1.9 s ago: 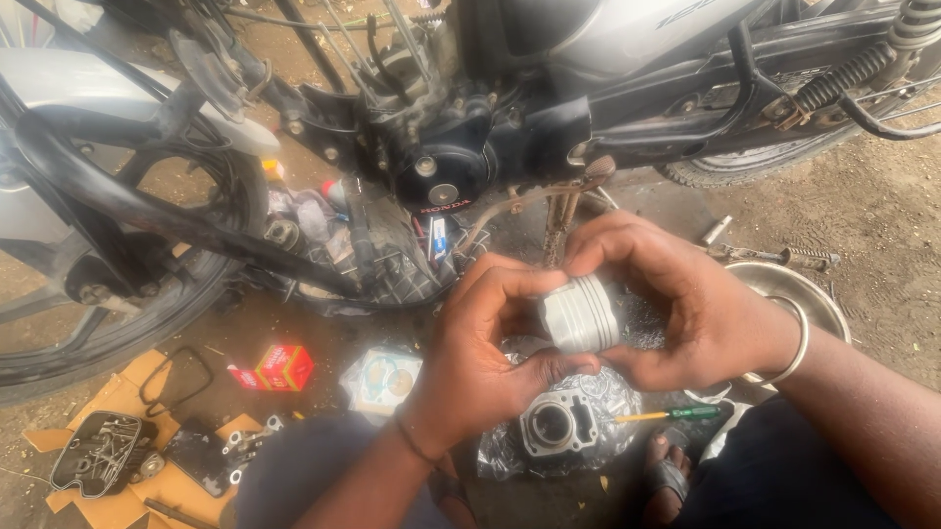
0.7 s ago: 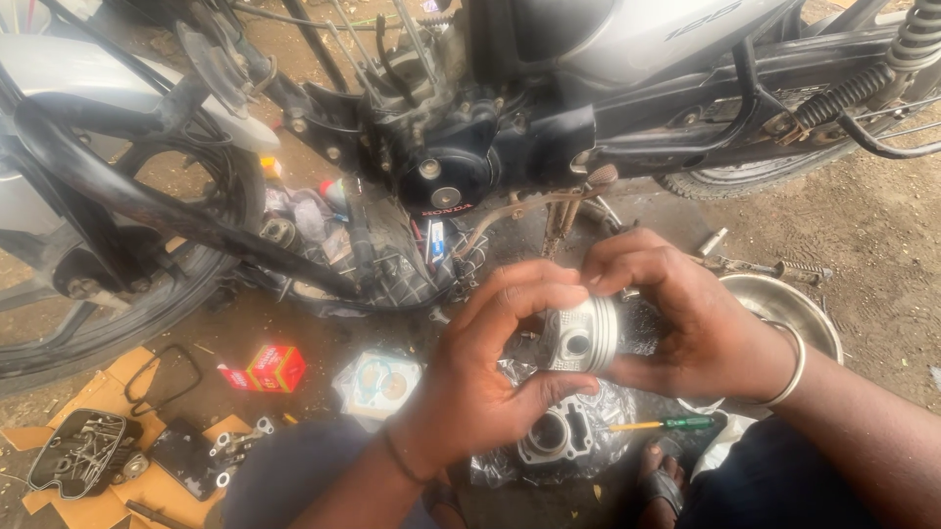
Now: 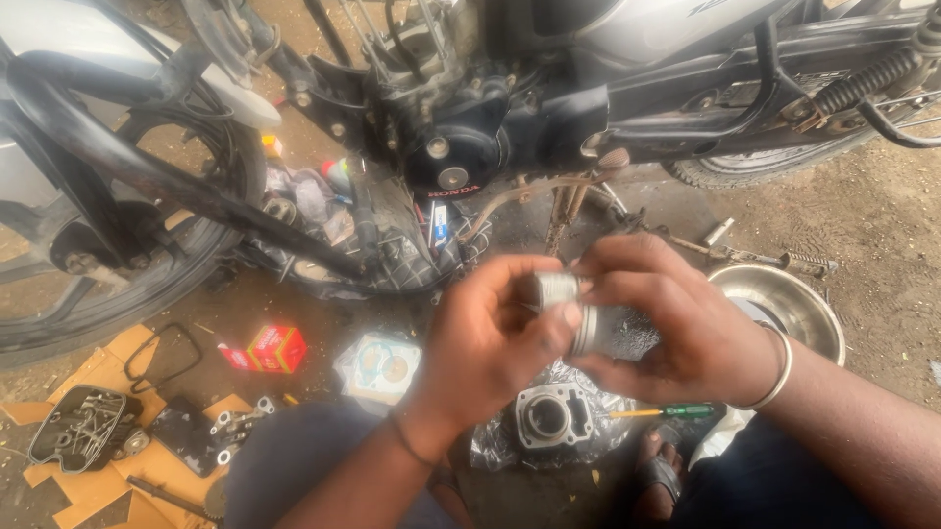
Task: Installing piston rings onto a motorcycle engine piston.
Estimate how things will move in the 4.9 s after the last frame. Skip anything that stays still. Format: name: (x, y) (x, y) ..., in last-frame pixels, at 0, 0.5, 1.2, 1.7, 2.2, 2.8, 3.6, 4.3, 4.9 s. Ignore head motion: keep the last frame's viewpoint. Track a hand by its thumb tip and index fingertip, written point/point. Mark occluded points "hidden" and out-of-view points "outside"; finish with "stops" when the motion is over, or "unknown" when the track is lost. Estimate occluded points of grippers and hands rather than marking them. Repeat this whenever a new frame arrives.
left hand: (569, 325)/(562, 270) (558, 288)/(561, 300) (542, 269)/(549, 333) (549, 271)/(563, 344) (548, 272)/(544, 325) (545, 270)/(549, 323) (543, 263)/(548, 334) (542, 268)/(552, 322) (529, 257)/(562, 304)
right hand: (580, 370)/(588, 291) (571, 371)/(576, 278) (567, 375)/(579, 286) (562, 380)/(586, 297) (582, 364)/(581, 287) (583, 355)/(582, 297) (581, 356)/(584, 303) (582, 368)/(579, 289) (574, 355)/(569, 272)

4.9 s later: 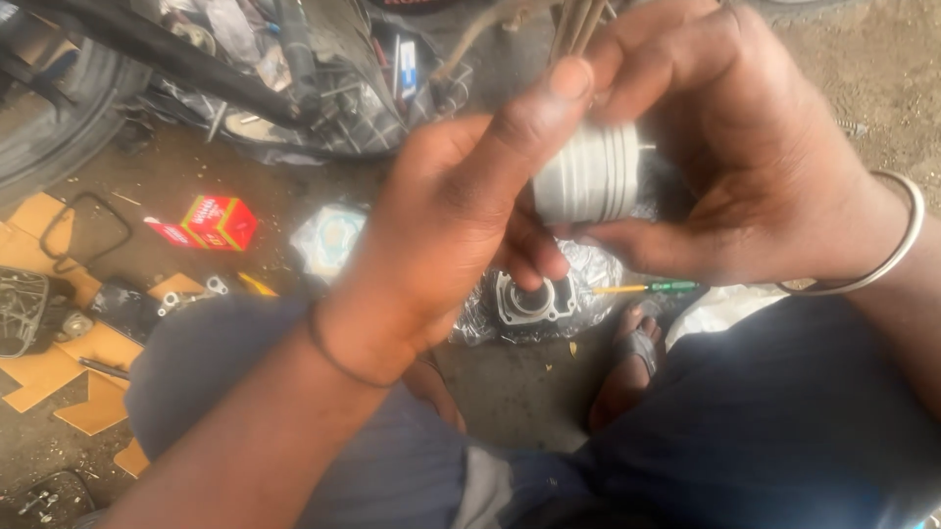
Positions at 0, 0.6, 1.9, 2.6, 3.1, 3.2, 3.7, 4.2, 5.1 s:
silver engine piston: (585, 173) (486, 188) (504, 249) (513, 227) (475, 232) (481, 188) (554, 13) outside outside
thin metal piston ring: hidden hidden hidden hidden hidden (567, 249) (538, 204) (601, 115) (512, 126)
left hand: (568, 66)/(585, 168) (477, 237)/(470, 166) (520, 282)/(483, 216) (529, 261)/(499, 207) (498, 231)/(463, 211) (500, 184)/(475, 174) (545, 15)/outside outside outside
right hand: (598, 239)/(617, 110) (599, 189)/(584, 174) (604, 241)/(605, 240) (597, 257)/(595, 255) (641, 222)/(619, 215) (625, 256)/(593, 241) (592, 247)/(585, 200) (581, 210)/(574, 180) (558, 175)/(554, 102)

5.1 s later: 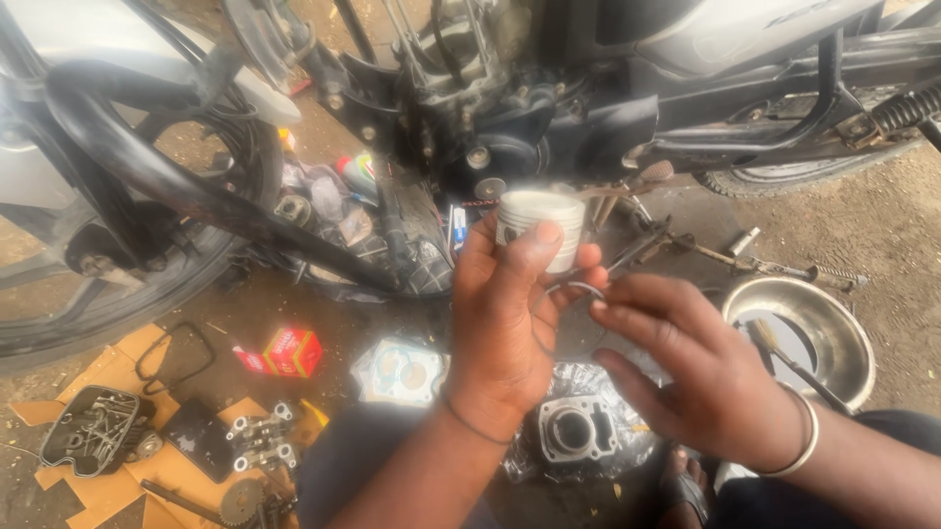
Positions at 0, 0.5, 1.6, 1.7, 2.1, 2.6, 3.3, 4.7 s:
silver engine piston: (540, 229) (578, 241) (592, 256) (584, 260) (594, 245) (623, 256) (635, 270) (611, 271)
thin metal piston ring: (569, 319) (691, 290) (650, 344) (648, 347) (665, 331) (685, 341) (721, 339) (656, 285)
left hand: (545, 233)/(541, 206) (572, 259)/(577, 210) (589, 341)/(570, 205) (589, 357)/(553, 207) (605, 334)/(555, 198) (630, 331)/(600, 195) (618, 310)/(613, 213) (593, 267)/(599, 226)
right hand: (605, 354)/(600, 308) (716, 328)/(729, 310) (706, 425)/(695, 384) (707, 432)/(693, 383) (713, 368)/(720, 341) (730, 370)/(748, 348) (771, 376)/(751, 320) (660, 327)/(645, 254)

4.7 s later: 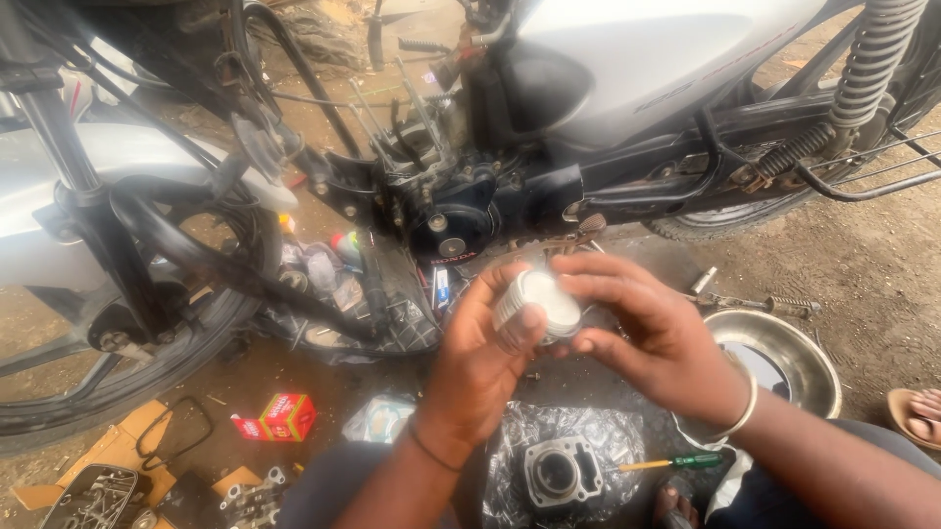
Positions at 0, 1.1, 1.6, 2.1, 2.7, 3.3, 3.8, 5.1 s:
silver engine piston: (538, 306) (512, 331) (504, 326) (510, 327) (515, 335) (515, 335) (482, 326) (488, 329)
thin metal piston ring: (570, 313) (529, 334) (522, 328) (525, 324) (531, 328) (531, 333) (500, 329) (501, 319)
left hand: (516, 302)/(532, 271) (476, 299)/(513, 274) (471, 296)/(509, 270) (492, 306)/(515, 278) (486, 310)/(521, 292) (487, 317)/(525, 289) (452, 298)/(500, 296) (504, 325)/(493, 290)
right hand: (578, 347)/(559, 289) (537, 361)/(543, 337) (531, 349)/(542, 331) (547, 347)/(552, 331) (563, 340)/(559, 323) (545, 356)/(560, 334) (522, 358)/(530, 332) (542, 348)/(540, 332)

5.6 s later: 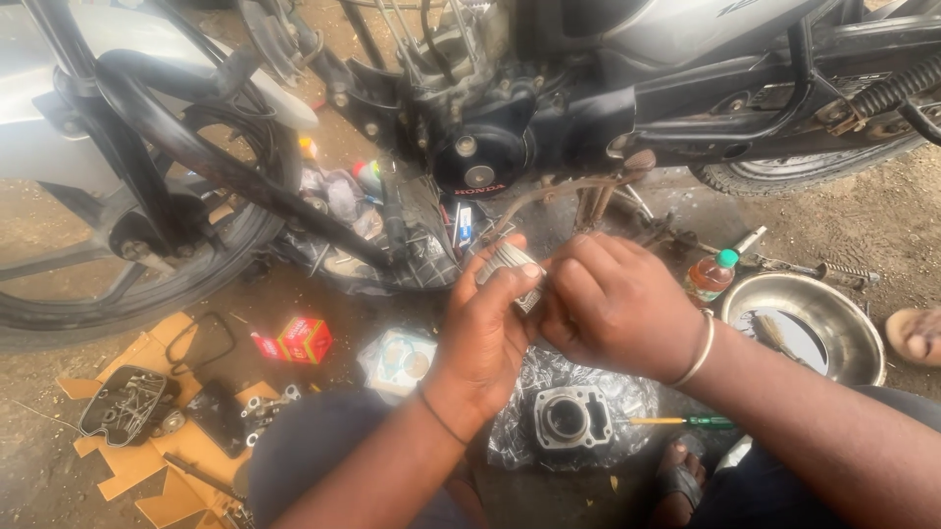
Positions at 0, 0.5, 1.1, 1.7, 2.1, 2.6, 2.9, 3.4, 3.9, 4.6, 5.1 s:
silver engine piston: (510, 276) (512, 275) (548, 279) (556, 273) (551, 277) (551, 299) (551, 304) (562, 300) (562, 303) (560, 303) (568, 327)
thin metal piston ring: (526, 269) (524, 269) (563, 275) (574, 270) (569, 274) (567, 297) (566, 301) (577, 297) (577, 300) (574, 300) hidden
left hand: (522, 271)/(517, 234) (511, 265)/(517, 244) (538, 256)/(566, 253) (560, 283)/(554, 230) (552, 271)/(562, 240) (507, 248)/(573, 288) (505, 245)/(563, 277) (543, 264)/(567, 297) (541, 263)/(561, 311) (536, 260)/(562, 307) (552, 324)/(579, 306)
right hand: (552, 294)/(561, 284) (546, 303)/(554, 289) (576, 327)/(540, 226) (589, 318)/(554, 244) (580, 313)/(553, 252) (582, 343)/(544, 263) (580, 344)/(547, 269) (584, 347)/(563, 267) (582, 349)/(563, 268) (580, 348)/(561, 258) (616, 359)/(563, 291)

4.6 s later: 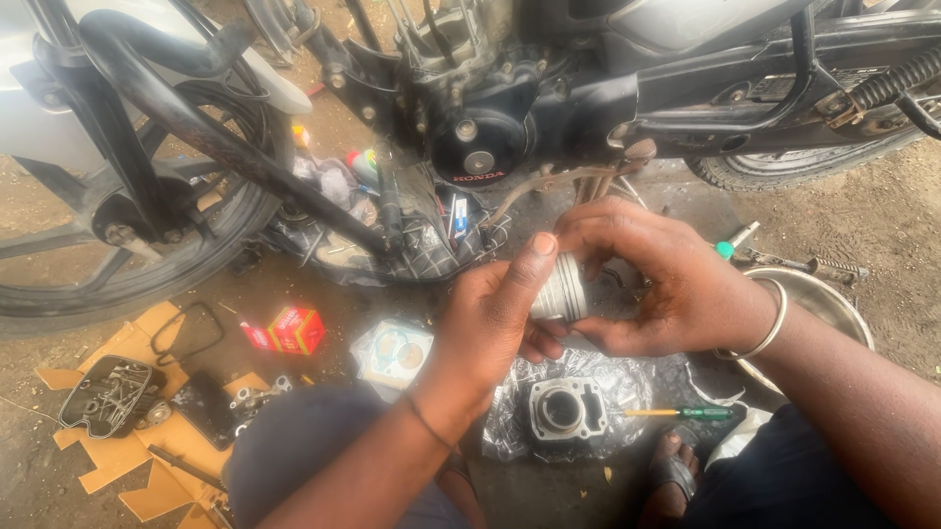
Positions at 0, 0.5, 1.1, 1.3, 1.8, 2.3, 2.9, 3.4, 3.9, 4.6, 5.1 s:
silver engine piston: (557, 289) (566, 312) (501, 379) (517, 373) (529, 385) (566, 282) (590, 266) (595, 270) (630, 292) (638, 282) (643, 277)
thin metal piston ring: hidden hidden hidden hidden (634, 367) (623, 361) (623, 359) (641, 358) (675, 409) (643, 427) (733, 373)
left hand: (534, 245)/(558, 295) (551, 308)/(576, 293) (532, 417)/(487, 326) (535, 406)/(505, 340) (543, 423)/(525, 355) (552, 289)/(569, 248) (590, 281)/(572, 231) (588, 292)/(585, 231) (617, 306)/(636, 261) (631, 316)/(626, 241) (640, 310)/(636, 238)
right hand: (576, 336)/(559, 243) (614, 345)/(562, 274) (619, 395)/(613, 382) (616, 401)/(616, 398) (665, 362)/(661, 359) (675, 389)/(661, 379) (675, 396)/(661, 366) (696, 385)/(697, 337) (715, 430)/(734, 402) (690, 469)/(669, 446) (750, 429)/(784, 418)

